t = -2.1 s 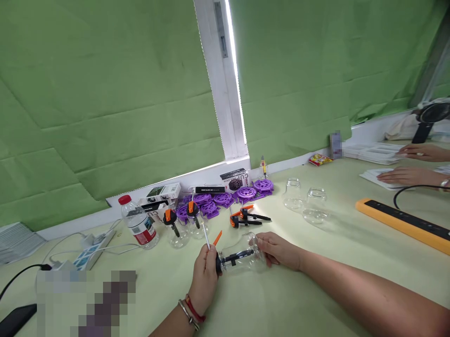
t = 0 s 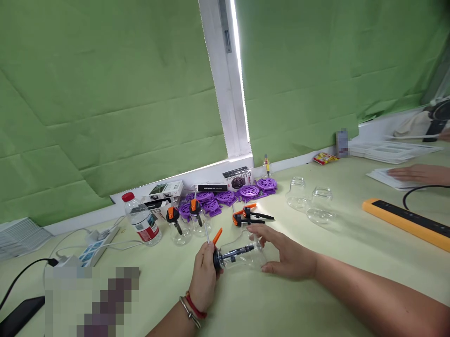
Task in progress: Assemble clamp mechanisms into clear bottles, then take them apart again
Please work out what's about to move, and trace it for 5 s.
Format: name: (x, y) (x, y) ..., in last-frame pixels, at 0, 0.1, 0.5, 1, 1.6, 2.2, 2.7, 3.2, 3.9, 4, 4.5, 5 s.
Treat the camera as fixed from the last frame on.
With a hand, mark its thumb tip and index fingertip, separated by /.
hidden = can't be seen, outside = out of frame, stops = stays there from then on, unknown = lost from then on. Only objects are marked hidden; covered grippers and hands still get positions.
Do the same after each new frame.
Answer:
right hand: (265, 270)/(251, 229) (265, 270)/(251, 229) (262, 252)/(247, 231) (264, 264)/(249, 230) (261, 244)/(249, 229) (262, 255)/(248, 227) (261, 247)/(248, 227) (262, 263)/(249, 228) (262, 252)/(247, 230) (262, 250)/(247, 232) (262, 267)/(248, 228) (260, 254)/(248, 232)

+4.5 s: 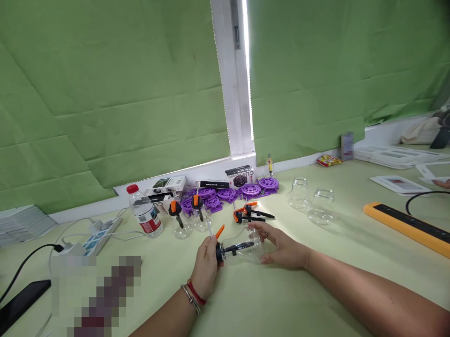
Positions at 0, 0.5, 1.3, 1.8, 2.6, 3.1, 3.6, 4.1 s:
black and orange clamp mechanism: (225, 250) (225, 250) (226, 251) (226, 251) (227, 243) (227, 235) (219, 224) (219, 203)
clear plastic bottle: (245, 246) (245, 247) (245, 247) (246, 248) (243, 254) (232, 249) (222, 238) (222, 214)
left hand: (215, 234)/(221, 247) (216, 235)/(221, 250) (217, 233)/(220, 248) (219, 234)/(222, 249) (231, 252)/(222, 233) (232, 248)/(218, 223) (222, 239)/(211, 220) (227, 251)/(229, 235)
right hand: (261, 262)/(249, 224) (260, 250)/(248, 228) (261, 260)/(250, 227) (260, 252)/(249, 230) (258, 270)/(243, 239) (255, 273)/(241, 243) (257, 276)/(241, 247) (258, 276)/(242, 248)

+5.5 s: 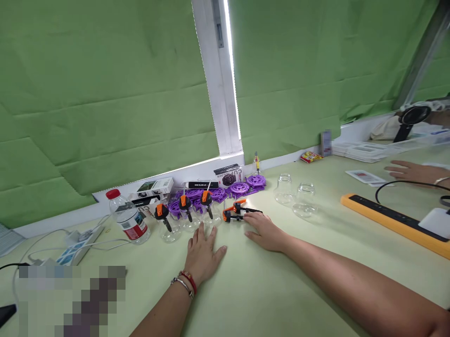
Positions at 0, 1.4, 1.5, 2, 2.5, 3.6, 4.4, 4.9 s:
black and orange clamp mechanism: (235, 216) (234, 231) (233, 237) (225, 254) (213, 247) (209, 245) (219, 251) (220, 252)
clear plastic bottle: (304, 201) (304, 201) (304, 201) (304, 201) (302, 196) (244, 233) (237, 246) (238, 247)
left hand: (224, 246)/(215, 227) (216, 237)/(219, 234) (211, 234)/(220, 234) (221, 240)/(221, 252) (207, 234)/(206, 245) (201, 232)/(200, 245) (213, 237)/(211, 250) (214, 237)/(215, 250)
right hand: (247, 233)/(241, 219) (256, 230)/(246, 230) (255, 235)/(244, 236) (249, 257)/(239, 242) (284, 198)/(313, 186) (260, 236)/(243, 220) (247, 259)/(235, 237) (247, 260)/(235, 238)

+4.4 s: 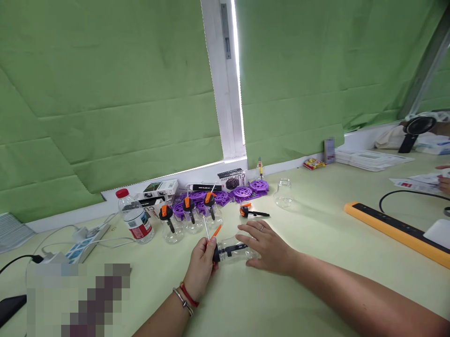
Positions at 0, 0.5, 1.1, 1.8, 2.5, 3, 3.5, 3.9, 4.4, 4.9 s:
black and orange clamp mechanism: (221, 252) (223, 253) (223, 256) (222, 256) (224, 259) (224, 258) (221, 254) (220, 255) (216, 257) (211, 252)
clear plastic bottle: (239, 248) (240, 249) (241, 254) (240, 254) (245, 257) (244, 256) (242, 255) (242, 255) (236, 252) (228, 245)
left hand: (216, 237)/(214, 251) (218, 238)/(218, 250) (217, 240)/(221, 251) (216, 238)/(219, 252) (219, 240)/(221, 254) (219, 240)/(221, 253) (214, 238)/(216, 250) (212, 237)/(214, 251) (209, 241)/(208, 256) (204, 240)/(203, 252)
right hand: (249, 261)/(237, 239) (248, 262)/(238, 240) (249, 264)/(237, 246) (251, 261)/(240, 252) (253, 279)/(240, 243) (251, 267)/(241, 240) (257, 274)/(241, 245) (255, 268)/(242, 245) (248, 259)/(240, 235) (238, 250)/(230, 226)

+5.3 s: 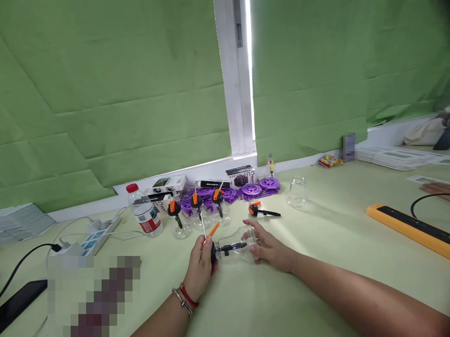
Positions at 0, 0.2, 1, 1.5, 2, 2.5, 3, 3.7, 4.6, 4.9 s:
right hand: (249, 247)/(243, 224) (251, 244)/(243, 228) (256, 249)/(246, 226) (255, 251)/(246, 223) (254, 245)/(243, 227) (254, 241)/(244, 229) (254, 242)/(244, 227) (254, 246)/(243, 245) (253, 234)/(253, 247) (254, 232)/(249, 237)

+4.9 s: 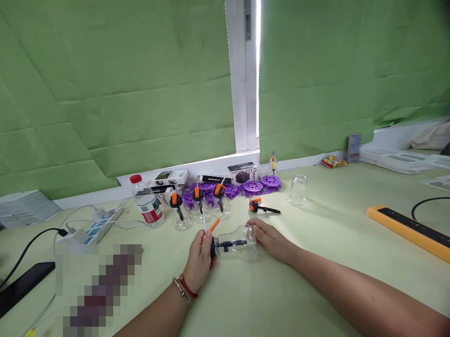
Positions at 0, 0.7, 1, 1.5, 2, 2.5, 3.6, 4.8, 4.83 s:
right hand: (253, 226)/(248, 231) (255, 248)/(250, 245) (252, 236)/(255, 248) (254, 248)/(244, 218) (252, 246)/(244, 218) (252, 250)/(243, 220) (253, 257)/(244, 217) (252, 246)/(240, 226) (252, 246)/(240, 226)

